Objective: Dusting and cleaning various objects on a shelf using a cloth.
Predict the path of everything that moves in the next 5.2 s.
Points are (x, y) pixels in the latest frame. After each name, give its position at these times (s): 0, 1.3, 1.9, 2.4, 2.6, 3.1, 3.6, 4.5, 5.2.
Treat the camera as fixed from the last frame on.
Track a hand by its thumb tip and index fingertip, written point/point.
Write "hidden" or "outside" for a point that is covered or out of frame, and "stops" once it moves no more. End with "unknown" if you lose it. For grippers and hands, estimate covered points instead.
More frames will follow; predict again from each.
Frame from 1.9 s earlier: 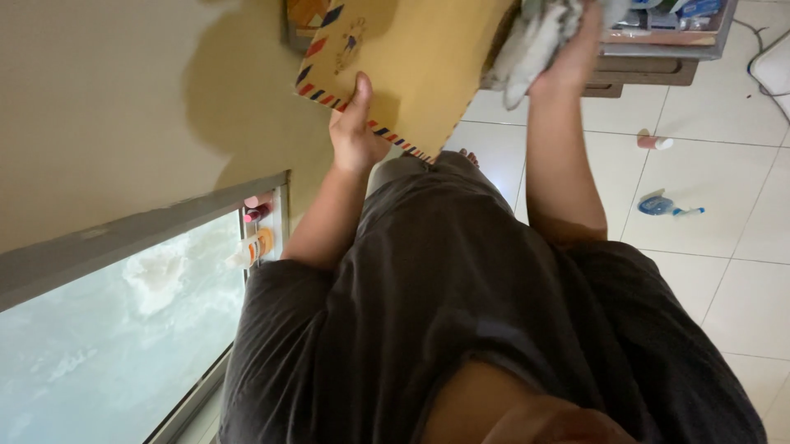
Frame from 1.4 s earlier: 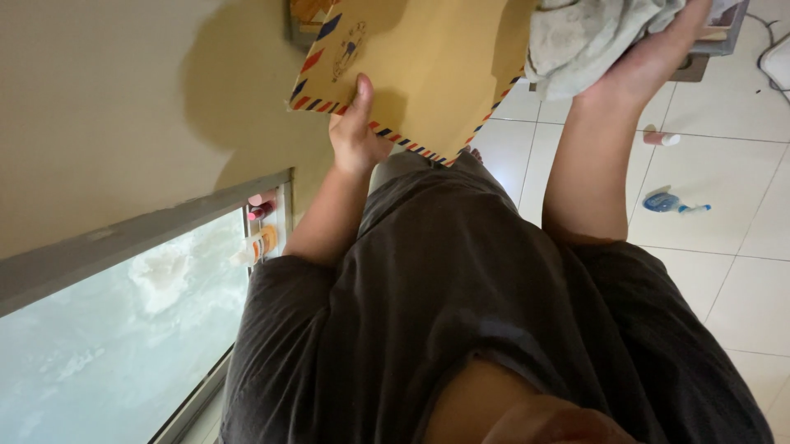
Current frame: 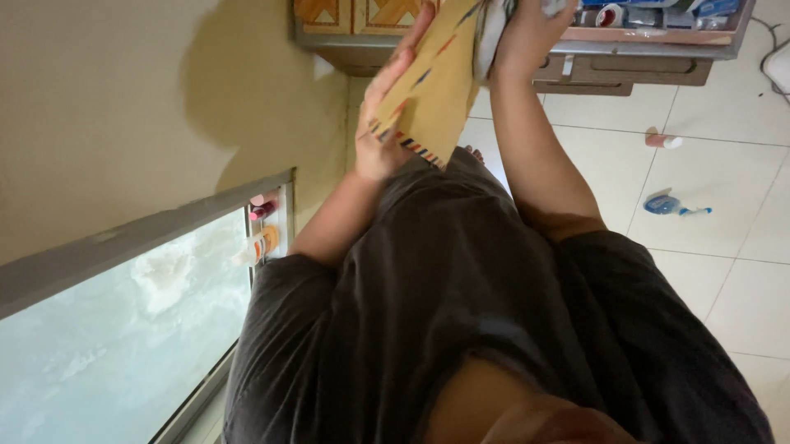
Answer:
brown airmail envelope: (438, 68) (549, 27) hidden hidden outside outside outside (389, 30) (389, 30)
grey cleaning cloth: hidden outside (642, 10) (452, 15) (478, 70) (560, 136) (518, 33) (616, 104) (708, 100)
blue and white carton: (630, 4) (630, 4) (630, 4) (630, 4) (630, 4) (630, 4) (630, 4) (630, 4) (615, 10)
left hand: (397, 110)/(409, 51) (402, 102)/(449, 106) (346, 8)/outside (401, 28)/(425, 13) (353, 14)/(370, 10) (359, 1)/outside (387, 27)/outside (441, 54)/(424, 34) (559, 55)/(566, 1)

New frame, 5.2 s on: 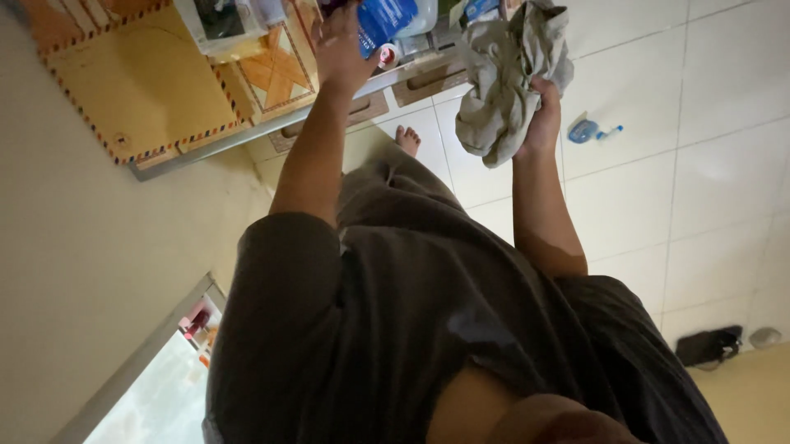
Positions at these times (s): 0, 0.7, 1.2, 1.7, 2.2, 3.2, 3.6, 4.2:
grey cleaning cloth: (509, 80) (381, 71) (442, 109) (447, 126) (475, 137) (414, 80) (314, 99) (397, 118)
blue and white carton: (385, 19) (339, 96) (306, 317) (291, 149) (316, 134) (339, 108) (321, 113) (239, 82)
left hand: (375, 53)/outside (339, 83)/(351, 61) (313, 283)/(343, 204) (232, 125)/(287, 101) (219, 111)/(313, 78) (315, 114)/(303, 51) (273, 83)/(265, 47) (215, 82)/(197, 91)
right hand: (537, 79)/(523, 52) (394, 93)/(415, 51) (471, 84)/(440, 59) (495, 93)/(462, 73) (540, 131)/(521, 85) (418, 58)/(436, 10) (330, 107)/(351, 42) (408, 118)/(400, 91)

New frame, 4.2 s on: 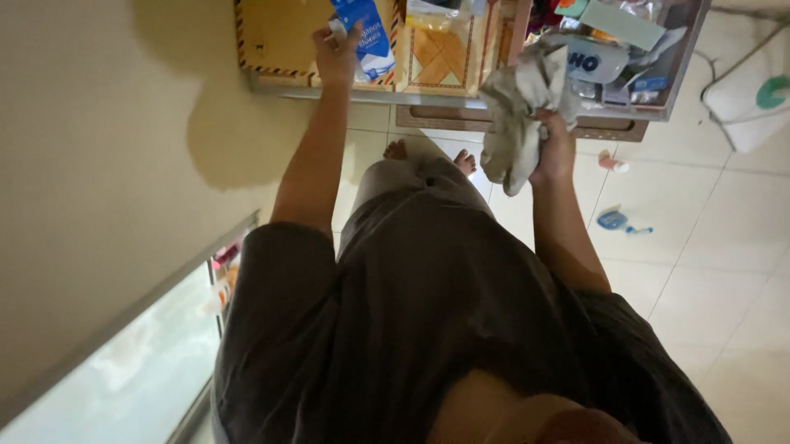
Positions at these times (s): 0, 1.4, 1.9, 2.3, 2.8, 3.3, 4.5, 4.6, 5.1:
grey cleaning cloth: (525, 113) (605, 113) (622, 120) (608, 104) (622, 73) (538, 91) (474, 86) (522, 81) (498, 29)
blue and white carton: (367, 35) outside stops
mint green and orange box: (615, 22) (615, 22) (615, 22) (624, 48) (659, 148) (520, 351) (453, 231) (456, 262) (466, 263)
left hand: (357, 23)/(331, 25) (536, 22)/outside unknown
right hand: (539, 116)/(537, 92) (632, 123)/(625, 105) (647, 126)/(635, 109) (635, 111)/(622, 92) (658, 57)/(662, 32) (576, 72)/(553, 50) (476, 115)/(514, 78) (533, 93)/(555, 65) (493, 63)/(546, 16)

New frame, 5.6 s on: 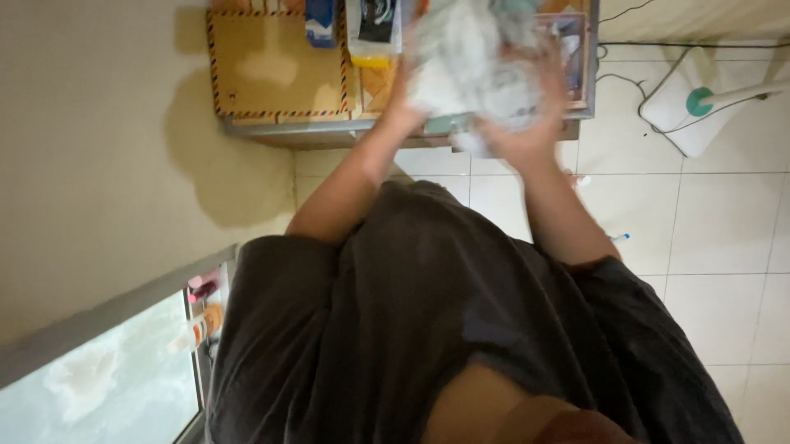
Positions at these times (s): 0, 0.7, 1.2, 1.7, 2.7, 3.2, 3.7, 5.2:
grey cleaning cloth: (472, 68) (537, 65) (438, 91) (513, 65) (544, 108) (499, 154) (496, 168) (503, 170)
mint green and orange box: (439, 121) (452, 76) (426, 25) (441, 44) (457, 35) (478, 106) (482, 112) (473, 124)
left hand: (447, 42)/(424, 4) (459, 90)/(450, 39) (400, 9)/(423, 3) (393, 33)/(446, 17) (450, 47)/outside (485, 110)/(481, 59) (490, 133)/(491, 99) (490, 154)/(499, 93)
right hand: (466, 103)/(494, 59) (584, 11)/(584, 0) (435, 119)/(464, 79) (526, 77)/(516, 55) (534, 122)/(557, 34) (502, 171)/(514, 84) (494, 181)/(511, 102) (506, 183)/(501, 116)

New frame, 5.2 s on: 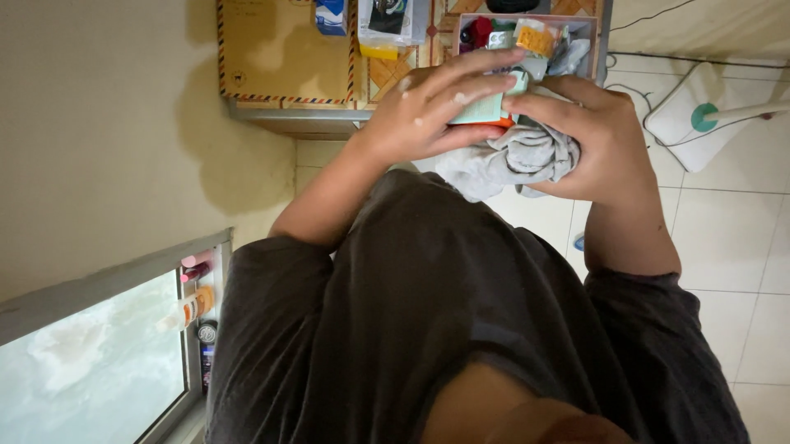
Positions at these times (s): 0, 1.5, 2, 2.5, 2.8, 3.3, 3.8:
grey cleaning cloth: (512, 158) (461, 80) (423, 77) (501, 112) (508, 131) (527, 133) (562, 149)
mint green and orange box: (488, 104) hidden (388, 71) (336, 69) (338, 51) (334, 29) (313, 0)
left hand: (499, 141)/(513, 77) (472, 128)/(475, 86) (407, 80)/(406, 65) (330, 34)/(320, 26) (343, 29)/(331, 7) outside (487, 80)/(496, 55)
right hand: (513, 171)/(514, 101) (469, 110)/(497, 59) (446, 68)/(439, 57) (521, 105)/(508, 93) (529, 126)/(517, 116) (549, 131)/(538, 120) (590, 149)/(577, 137)

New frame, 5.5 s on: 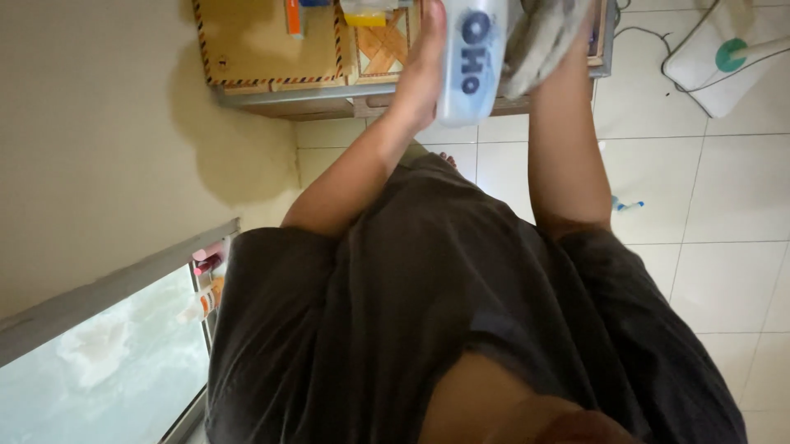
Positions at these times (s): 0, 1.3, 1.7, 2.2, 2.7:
grey cleaning cloth: hidden (450, 66) (448, 33) (479, 61) (505, 33)
translucent OHO case: (472, 55) hidden (441, 96) (434, 53) (462, 57)
left hand: (437, 10)/(468, 2) (409, 19)/(463, 2) (439, 31)/(471, 23) (418, 8)/outside (467, 26)/outside

